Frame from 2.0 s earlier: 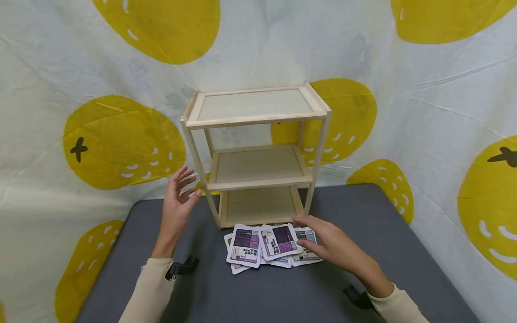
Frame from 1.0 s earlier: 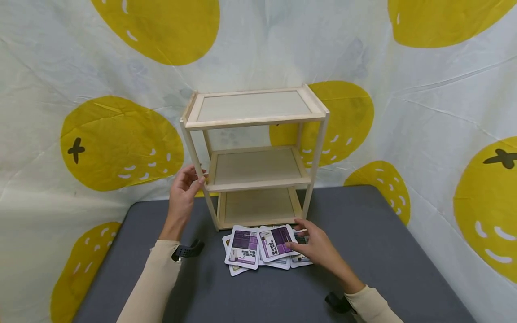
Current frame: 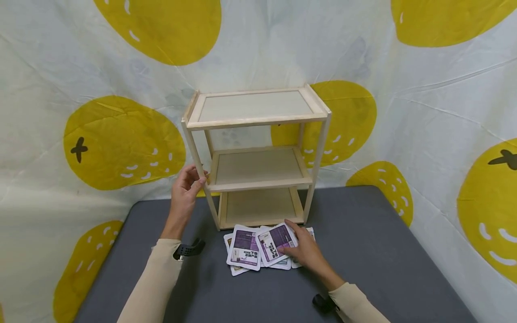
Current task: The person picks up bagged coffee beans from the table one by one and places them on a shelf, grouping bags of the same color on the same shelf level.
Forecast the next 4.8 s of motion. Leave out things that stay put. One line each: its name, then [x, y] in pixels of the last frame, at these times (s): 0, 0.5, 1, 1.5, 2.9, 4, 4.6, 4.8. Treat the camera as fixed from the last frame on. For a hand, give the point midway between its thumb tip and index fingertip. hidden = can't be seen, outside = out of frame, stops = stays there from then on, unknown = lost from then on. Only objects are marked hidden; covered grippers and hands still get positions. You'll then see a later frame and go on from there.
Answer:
purple and white coffee bag: [276, 243] [279, 240] [281, 237] [281, 242] [284, 237] [284, 227] [285, 219] [285, 217]
right hand: [287, 236] [291, 239] [292, 237] [292, 236] [293, 229] [294, 218] [296, 211] [296, 209]

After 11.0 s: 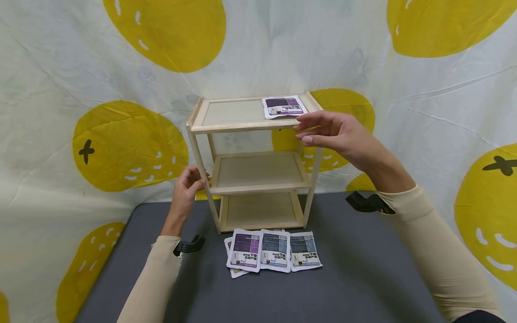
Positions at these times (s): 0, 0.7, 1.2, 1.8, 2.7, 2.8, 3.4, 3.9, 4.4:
right hand: [307, 132] [288, 170] [277, 188] [269, 205] [260, 227] [260, 228] [258, 235] [254, 239] [252, 247]

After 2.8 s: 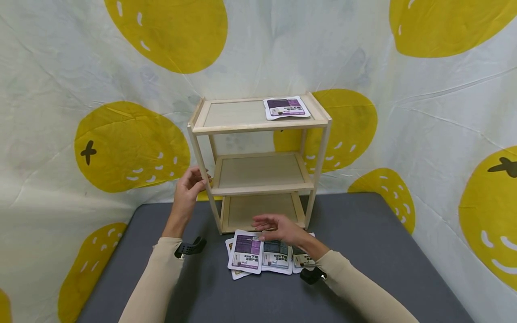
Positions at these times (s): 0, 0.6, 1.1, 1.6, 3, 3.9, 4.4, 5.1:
purple and white coffee bag: [246, 251] [246, 251] [246, 251] [246, 253] [250, 248] [258, 246] stops
right hand: [261, 230] [259, 236] [256, 241] [254, 249] [259, 247] [264, 240] [266, 239] [267, 236]

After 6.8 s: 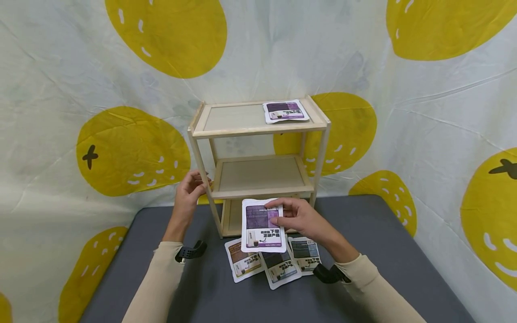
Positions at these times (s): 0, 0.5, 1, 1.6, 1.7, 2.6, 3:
purple and white coffee bag: [263, 225] [264, 215] [261, 207] [259, 192] [259, 190] [253, 167] [252, 156]
right hand: [274, 216] [274, 206] [273, 197] [272, 182] [272, 180] [267, 155] [265, 141]

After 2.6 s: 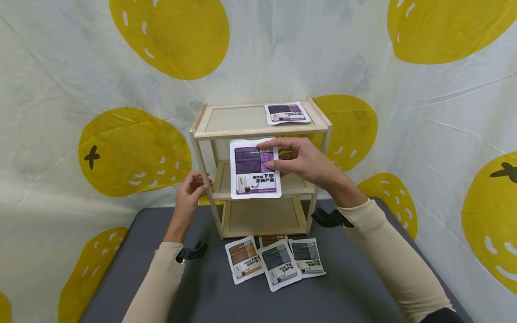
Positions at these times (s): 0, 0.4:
purple and white coffee bag: [254, 168] [253, 157]
right hand: [268, 157] [267, 143]

